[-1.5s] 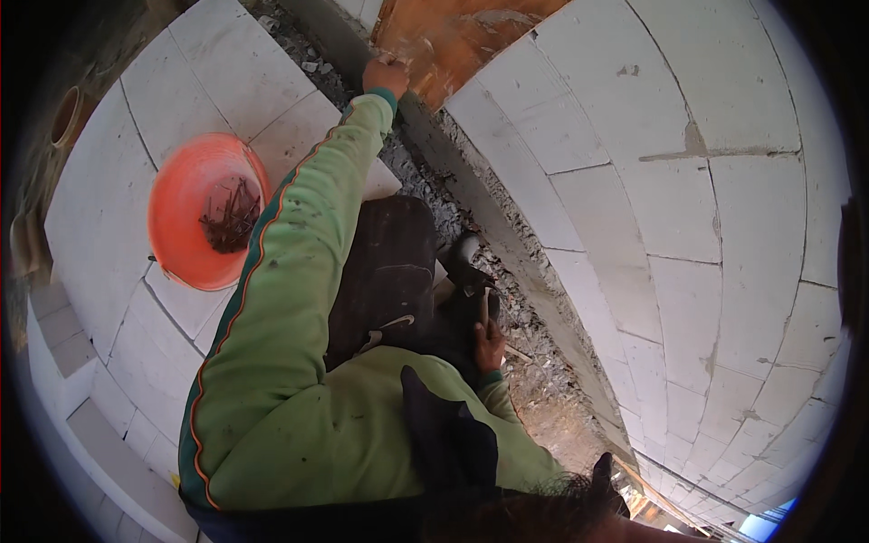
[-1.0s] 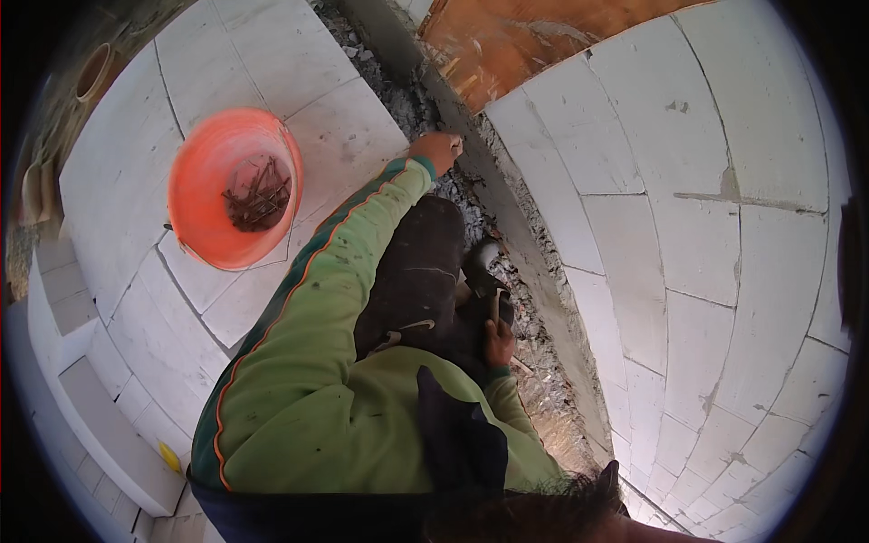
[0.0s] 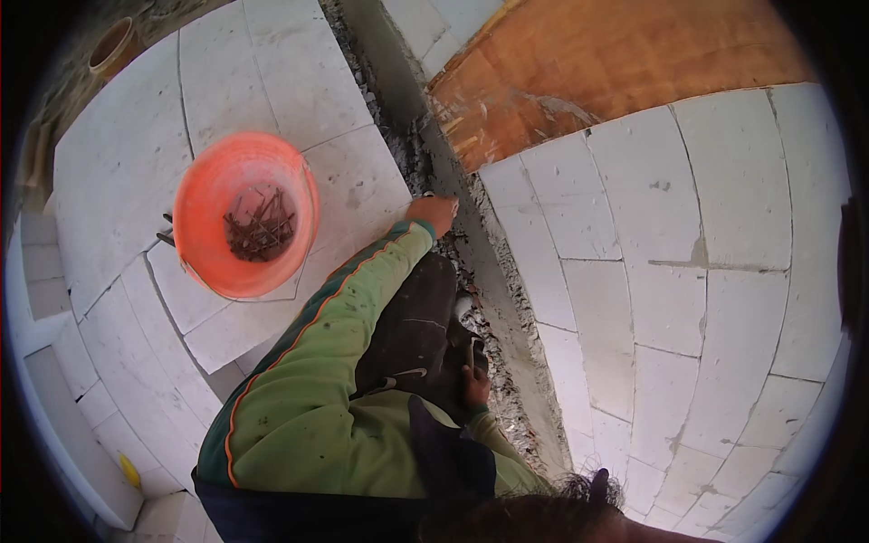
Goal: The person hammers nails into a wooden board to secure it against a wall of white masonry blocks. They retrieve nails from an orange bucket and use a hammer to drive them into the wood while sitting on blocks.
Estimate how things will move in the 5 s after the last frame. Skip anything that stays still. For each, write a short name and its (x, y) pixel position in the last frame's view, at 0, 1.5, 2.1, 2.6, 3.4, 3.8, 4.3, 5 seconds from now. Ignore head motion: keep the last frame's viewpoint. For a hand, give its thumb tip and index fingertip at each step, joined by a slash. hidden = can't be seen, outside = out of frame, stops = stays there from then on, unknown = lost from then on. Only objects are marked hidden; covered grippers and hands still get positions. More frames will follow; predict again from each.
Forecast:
claw hammer with wooden handle: (472, 352) (511, 320) (515, 153) (517, 154) (543, 153) (524, 170) (507, 176) (370, 234)
metal nail: (455, 205) (489, 143) (498, 149) (501, 152) (505, 168) (498, 164) hidden hidden
left hand: (451, 213)/(448, 214) (492, 142)/(494, 139) (501, 155)/(500, 151) (506, 150)/(507, 151) (509, 171)/(492, 150) (504, 166)/(476, 153) (465, 171)/(460, 167) (200, 248)/(201, 230)
right hand: (465, 367)/(468, 367) (511, 343)/(511, 334) (529, 177)/(527, 153) (536, 170)/(530, 154) (543, 168)/(533, 149) (530, 189)/(522, 168) (519, 202)/(518, 180) (391, 253)/(382, 240)

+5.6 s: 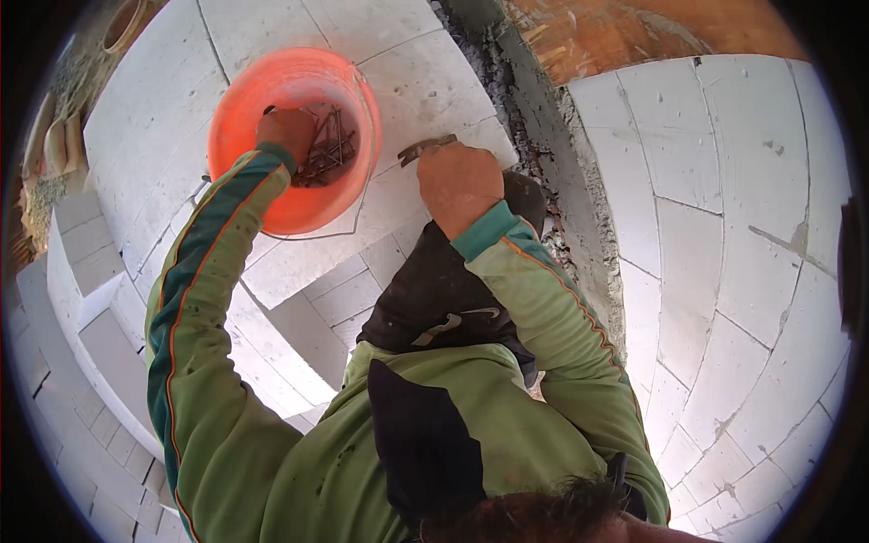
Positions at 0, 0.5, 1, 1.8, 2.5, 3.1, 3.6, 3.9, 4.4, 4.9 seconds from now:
claw hammer with wooden handle: (428, 149) (433, 158) (435, 156) (482, 144) hidden outside outside hidden outside (603, 146)
left hand: (297, 128)/(295, 131) (299, 123)/(294, 118) (294, 158)/(291, 150) (282, 153)/(284, 148) (279, 162)/(279, 154) (285, 162)/(283, 155) (266, 167)/(268, 156) (257, 170)/(257, 158) (251, 169)/(252, 162) (288, 188)/(288, 182)
right hand: (435, 172)/(438, 174) (445, 173)/(447, 171) (450, 174)/(452, 167) (499, 165)/(496, 136) unknown

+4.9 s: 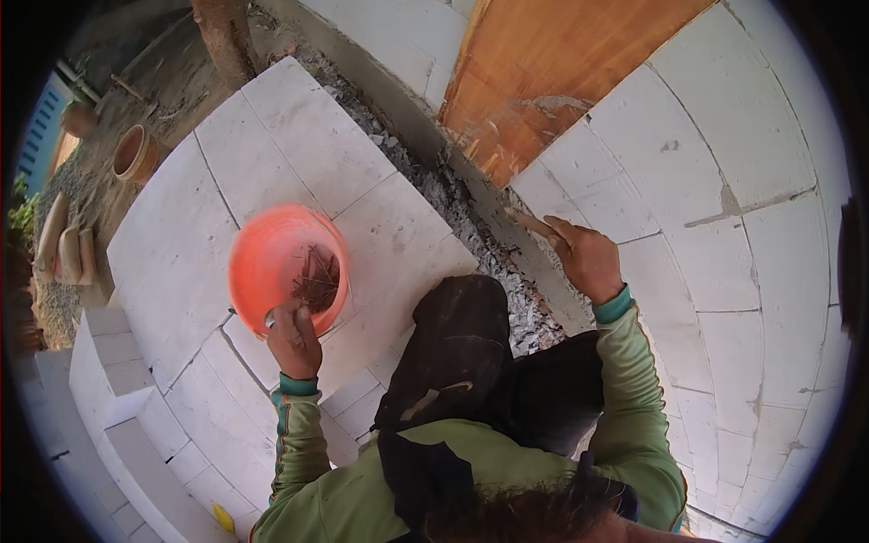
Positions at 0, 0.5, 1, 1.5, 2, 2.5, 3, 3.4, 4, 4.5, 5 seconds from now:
claw hammer with wooden handle: (531, 223) (542, 258) (557, 257) (562, 242) (574, 271) (570, 190) (614, 125) outside outside outside outside
metal nail: hidden hidden hidden (297, 193) (364, 109) outside outside outside outside outside outside
left hand: (301, 310)/(300, 305) (314, 288)/(309, 285) (289, 201)/(286, 207) (295, 205)/(292, 210) (361, 136)/(362, 136) outside outside outside outside outside outside
right hand: (556, 241)/(552, 218) (572, 277)/(566, 252) (582, 279)/(579, 251) (581, 264)/(582, 245) (585, 279)/(588, 276) (570, 222)/(569, 216) (600, 153)/(598, 150) outside outside outside outside

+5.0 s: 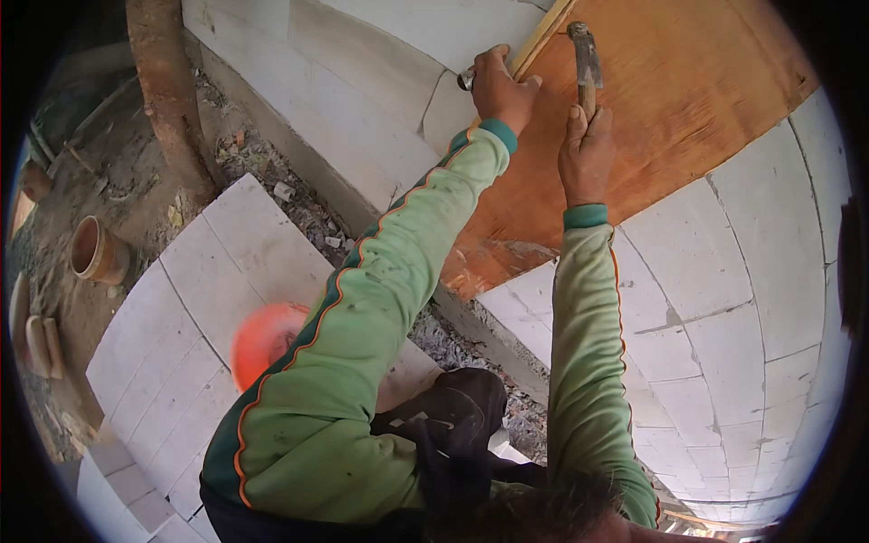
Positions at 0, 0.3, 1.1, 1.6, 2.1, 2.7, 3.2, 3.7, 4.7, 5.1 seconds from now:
claw hammer with wooden handle: (587, 75) (626, 125) (589, 76) (581, 78) (630, 121) (570, 360) (602, 378) (611, 383) (617, 392) (610, 397)
left hand: (531, 76)/(503, 55) (529, 89)/(513, 76) (522, 88)/(507, 75) (526, 82)/(510, 68) (526, 85)/(511, 72) (548, 36)/(530, 20) (565, 18)/outside (727, 135)/(758, 89) (448, 324)/(476, 276) (271, 316)/(246, 297)
right hand: (584, 114)/(595, 130) (594, 141)/(596, 146) (569, 106)/(574, 128) (565, 108)/(571, 123) (583, 129)/(589, 130) (568, 384)/(572, 391) (587, 400)/(575, 409) (591, 397)/(583, 409) (597, 403)/(590, 411) (602, 400)/(594, 407)

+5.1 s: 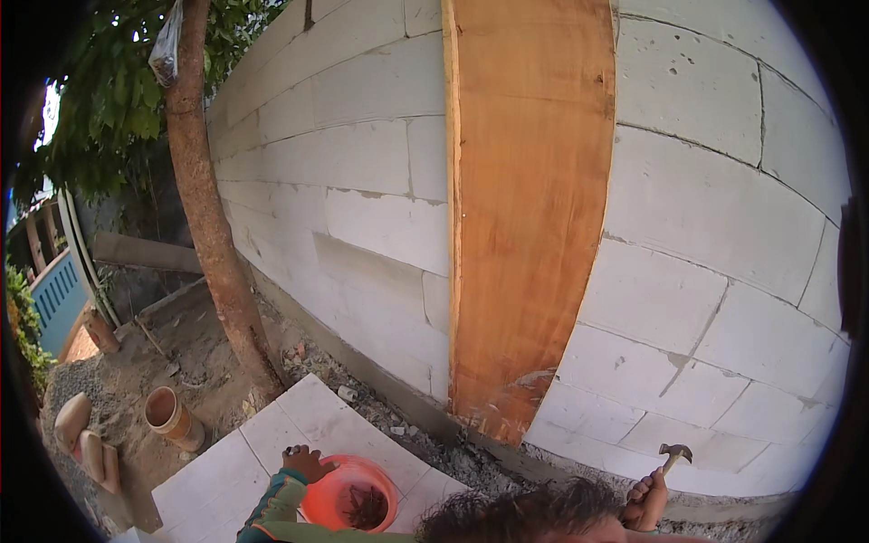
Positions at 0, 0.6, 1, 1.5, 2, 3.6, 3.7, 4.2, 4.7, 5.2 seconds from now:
left hand: (338, 466)/(318, 455) (325, 463)/(316, 457) (322, 459)/(323, 470) (321, 461)/(320, 471) (323, 465)/(321, 471) (313, 461)/(311, 472) (312, 460)/(311, 471) (360, 440)/(352, 437) (322, 468)/(307, 450) (351, 518)/(351, 501)

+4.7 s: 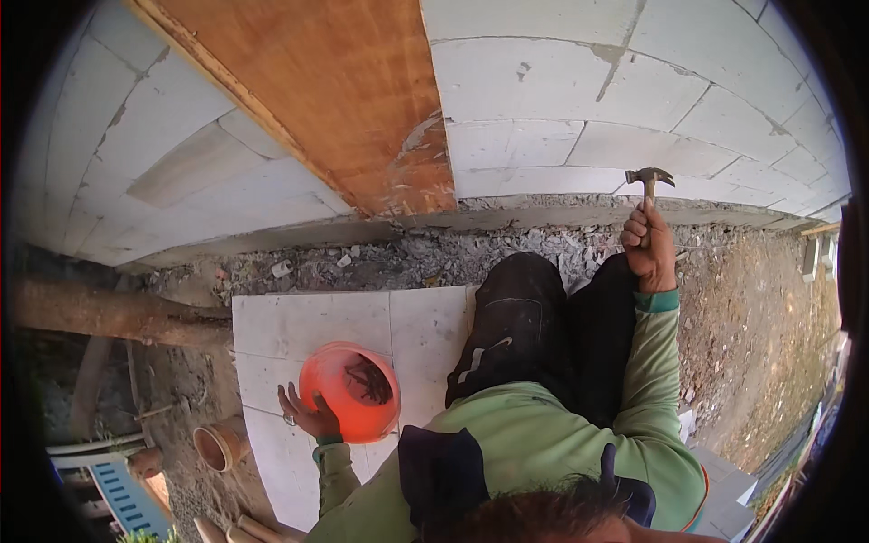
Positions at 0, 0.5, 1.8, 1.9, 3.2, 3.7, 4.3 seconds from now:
left hand: (313, 389)/(289, 385) (376, 400)/(362, 385) (383, 392)/(372, 387) (380, 394)/(366, 389) (394, 390)/(394, 378) (378, 401)/(375, 391) (397, 380)/(393, 375)
right hand: (649, 199)/(648, 211) (656, 200)/(652, 206) (663, 199)/(657, 204) (662, 199)/(656, 204) (665, 187)/(666, 201) (667, 188)/(665, 200) (673, 192)/(663, 192)

